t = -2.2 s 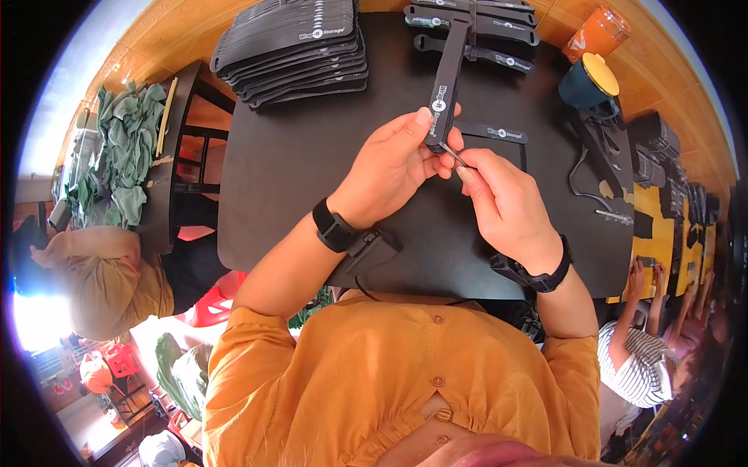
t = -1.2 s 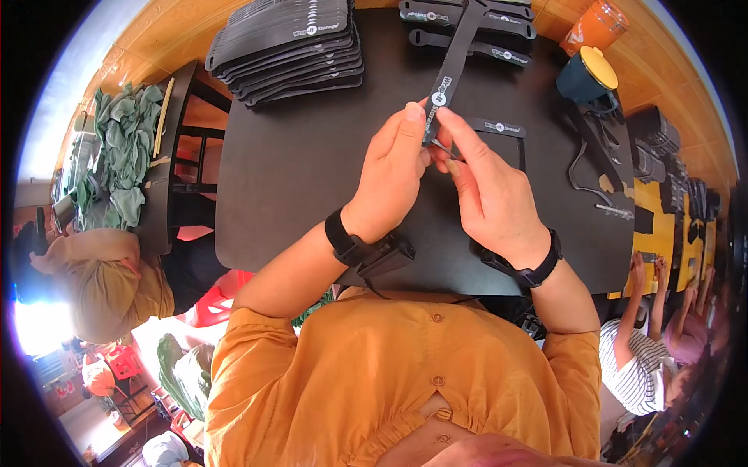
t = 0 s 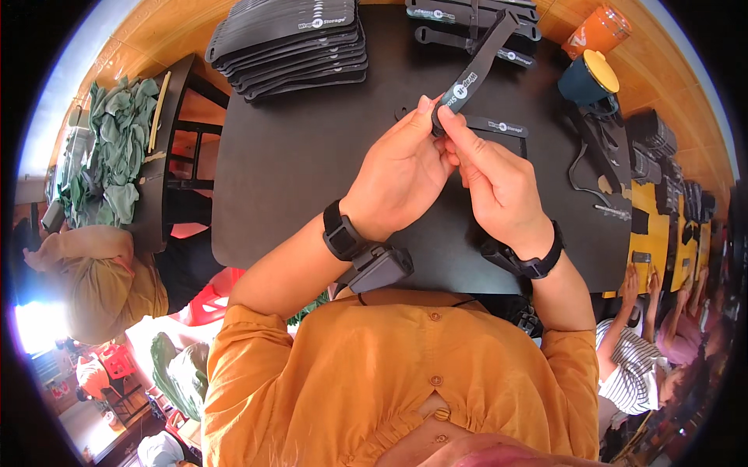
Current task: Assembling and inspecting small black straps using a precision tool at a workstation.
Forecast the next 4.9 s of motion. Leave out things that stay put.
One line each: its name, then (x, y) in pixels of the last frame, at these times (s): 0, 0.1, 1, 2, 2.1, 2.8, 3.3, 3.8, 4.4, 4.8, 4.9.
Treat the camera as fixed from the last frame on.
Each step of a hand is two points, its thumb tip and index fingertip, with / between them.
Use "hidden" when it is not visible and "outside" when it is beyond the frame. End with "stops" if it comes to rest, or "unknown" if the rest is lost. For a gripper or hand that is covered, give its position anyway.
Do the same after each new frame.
small yellow-handled screwdriver: hidden hidden hidden (478, 155) (487, 153) (555, 143) (600, 139) (511, 199) (581, 163) (586, 163) (602, 162)
stack of black logo straps: (477, 70) (478, 66) (502, 74) (476, 91) (481, 92) (505, 111) (505, 181) (447, 214) (483, 213) (487, 208) (476, 217)
black strap with white logo: hidden hidden hidden hidden hidden hidden (560, 130) (461, 173) (563, 147) (573, 140) (631, 125)
left hand: (422, 99)/(459, 110) (421, 96)/(456, 108) (459, 143)/(474, 101) (464, 152)/(434, 153) (468, 153)/(440, 155) (482, 184)/(460, 181) (456, 233)/(437, 229) (457, 196)/(473, 195) (462, 250)/(476, 200) (461, 225)/(467, 229) (448, 232)/(451, 237)
right hand: (469, 161)/(444, 115) (469, 154)/(448, 112) (478, 176)/(457, 127) (479, 168)/(463, 121) (495, 158)/(472, 117) (489, 163)/(491, 142) (613, 106)/(587, 102) (505, 164)/(478, 165) (608, 111)/(582, 109) (619, 110)/(601, 112) (646, 117)/(633, 115)

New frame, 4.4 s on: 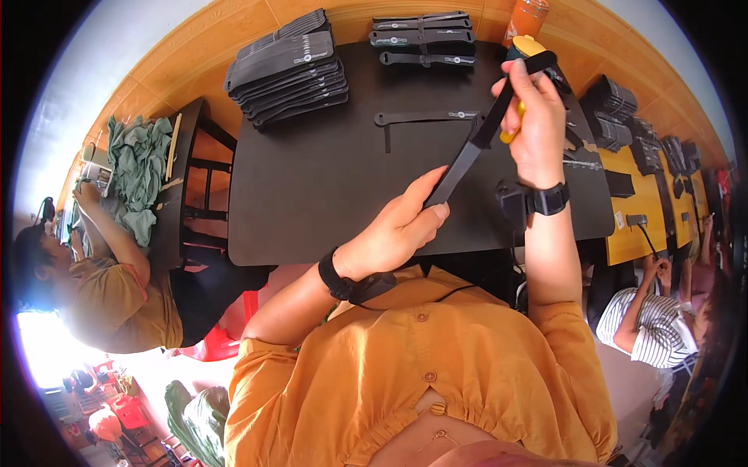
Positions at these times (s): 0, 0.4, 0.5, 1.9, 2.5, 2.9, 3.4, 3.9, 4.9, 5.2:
small yellow-handled screwdriver: (519, 112) (532, 119) (549, 118) (501, 135) (500, 141) (512, 130) (514, 123) (515, 125) (511, 131) (507, 130)
stack of black logo straps: (453, 175) (459, 176) (451, 186) (424, 194) stops
black strap with white logo: (500, 105) (515, 104) (562, 78) (427, 145) (433, 148) (432, 133) (429, 124) stops
left hand: (443, 208)/(447, 170) (440, 195)/(448, 201) (431, 203)/(436, 211) (416, 148)/(407, 151) (401, 159)/(396, 160) (389, 138)/(380, 145) (383, 123)/(372, 133) (381, 128)/(371, 137) (374, 134)/(364, 145) (372, 134)/(361, 144)
right hand: (523, 64)/(505, 73) (540, 66)/(530, 74) (571, 66)/(561, 70) (482, 140)/(474, 145) (477, 148)/(480, 154) (486, 136)/(491, 144) (490, 124)/(496, 135) (493, 126)/(496, 135) (486, 129)/(493, 142) (483, 128)/(491, 142)

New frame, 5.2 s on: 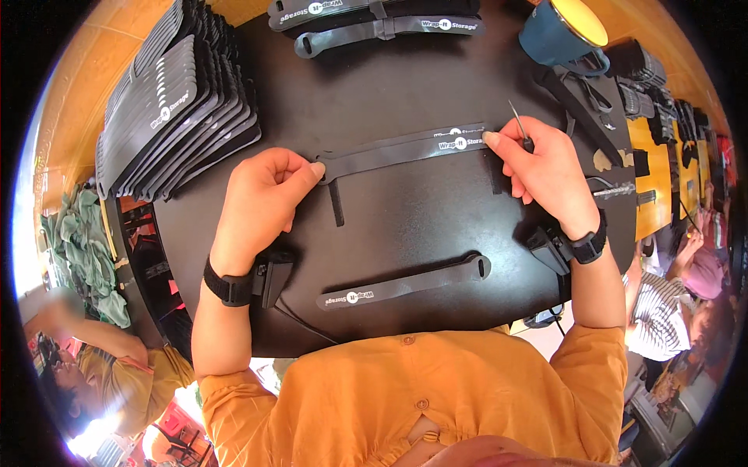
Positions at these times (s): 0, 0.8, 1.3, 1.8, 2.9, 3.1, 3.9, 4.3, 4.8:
small yellow-handled screwdriver: (527, 141) (523, 140) (528, 140) (527, 140) (496, 148) (490, 223) (483, 168) (492, 186) (393, 223)
stack of black logo straps: (407, 284) (407, 284) (407, 284) (407, 284) (407, 284) (407, 284) (410, 193) (431, 202) (309, 131)
black strap with white logo: (401, 154) (397, 157) (377, 164) (397, 163) (406, 206) (395, 285) stops
left hand: (318, 168)/(307, 181) (319, 167)/(309, 183) (327, 165)/(315, 177) (318, 166)/(305, 171) (363, 202)/(364, 150) (324, 226)/(325, 186) (395, 193)/(415, 173) (385, 252)/(434, 224) (305, 172)/(366, 130)
right hand: (491, 137)/(501, 154) (489, 136)/(500, 153) (492, 136)/(505, 152) (499, 133)/(515, 140) (492, 154)/(476, 127) (481, 255)/(478, 207) (424, 156)/(414, 141) (464, 130)/(418, 124) (400, 249)/(405, 242)

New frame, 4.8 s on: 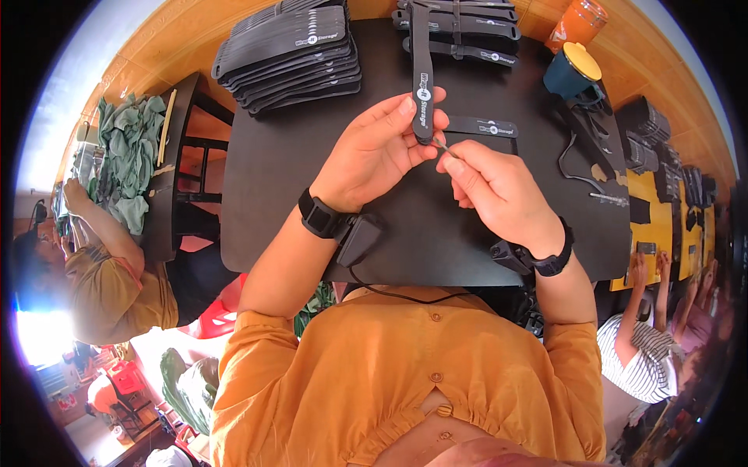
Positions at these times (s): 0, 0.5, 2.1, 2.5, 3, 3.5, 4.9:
small yellow-handled screwdriver: (448, 151) (446, 155) hidden (480, 197) (484, 193) (495, 157) (537, 146)
stack of black logo straps: (422, 70) (430, 80) (450, 91) (427, 106) (437, 130) (445, 137) (477, 143)
left hand: (405, 97)/(441, 95) (409, 103)/(445, 104) (455, 149)/(427, 141) (445, 153)/(424, 158) (442, 158)/(421, 168) (444, 160)/(430, 169) (463, 171)/(457, 196)
right hand: (450, 165)/(451, 172) (447, 169)/(453, 174) (458, 166)/(443, 122) (462, 160)/(438, 124) (474, 152)/(439, 125) (450, 166)/(447, 135) (547, 98)/(531, 102)

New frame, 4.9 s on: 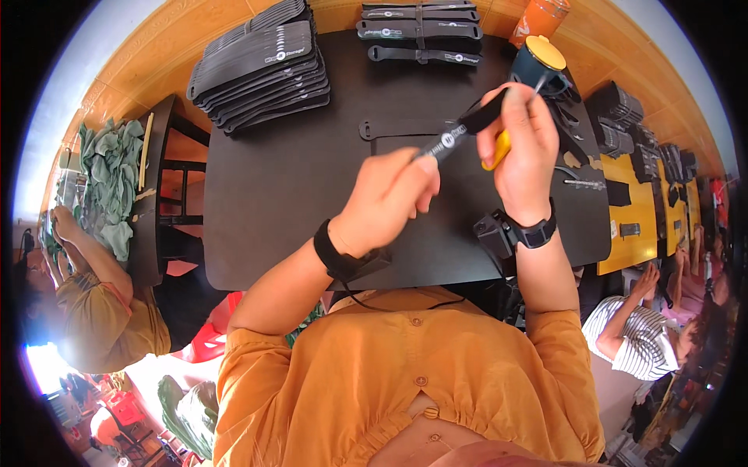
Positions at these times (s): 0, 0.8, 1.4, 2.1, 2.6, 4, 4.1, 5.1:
small yellow-handled screwdriver: (505, 140) (475, 147) (508, 136) (539, 126) (604, 126) (517, 144) (514, 143) (520, 141)
stack of black logo straps: (444, 144) (447, 99) (413, 181) (460, 155) (468, 185) (446, 211) stops
black strap with white logo: (484, 114) (454, 125) (438, 124) (532, 95) (610, 97) (427, 146) (423, 139) (426, 131)
left hand: (433, 172)/(431, 197) (435, 165)/(435, 159) (429, 160)/(441, 148) (449, 177)/(462, 174) (452, 203)/(455, 206) (378, 159)/(371, 165) (371, 149)/(363, 155) (371, 143)/(357, 151)
right hand: (510, 92)/(495, 98) (438, 138)/(436, 132) (448, 116)/(436, 114) (556, 76)/(542, 74) (637, 97)/(626, 87) (488, 154)/(492, 157) (487, 148)/(491, 155) (493, 139)/(498, 148)

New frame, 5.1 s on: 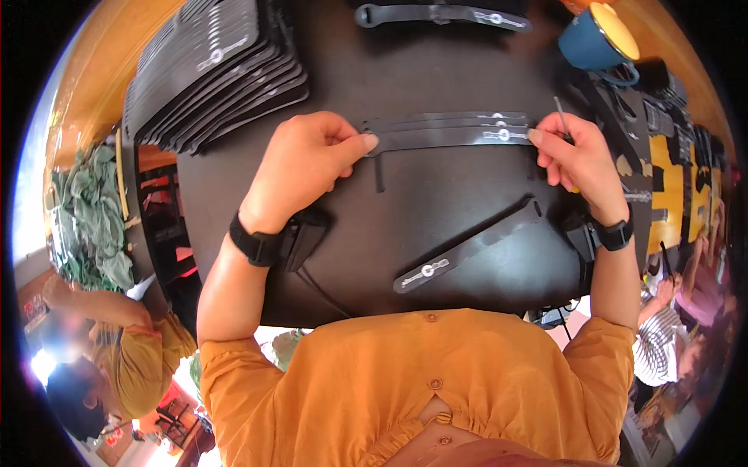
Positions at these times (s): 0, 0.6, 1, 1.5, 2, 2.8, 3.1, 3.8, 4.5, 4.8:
small yellow-handled screwdriver: (568, 139) (559, 135) (557, 135) (581, 138) (531, 200) (577, 117) (538, 154) (558, 146) (430, 195) (423, 200)
stack of black logo straps: (472, 245) (472, 245) (472, 245) (472, 245) (472, 245) (449, 112) (489, 139) (498, 169) (404, 90) (406, 81)
left hand: (372, 141)/(355, 150) (365, 142)/(348, 155) (365, 139)/(349, 152) (356, 129)/(342, 138) (469, 201)/(475, 145) (437, 150)/(447, 163) (430, 164)/(464, 174) (421, 192)/(456, 197) (359, 130)/(419, 118) (366, 139)/(424, 111)
right hand: (535, 132)/(538, 143) (527, 133)/(529, 142) (525, 133)/(528, 141) (550, 130)/(542, 115) (519, 230)/(519, 192) (524, 115)/(515, 63) (527, 92)/(510, 112) (576, 76)/(545, 73) (450, 212)/(444, 202) (442, 215)/(435, 215)

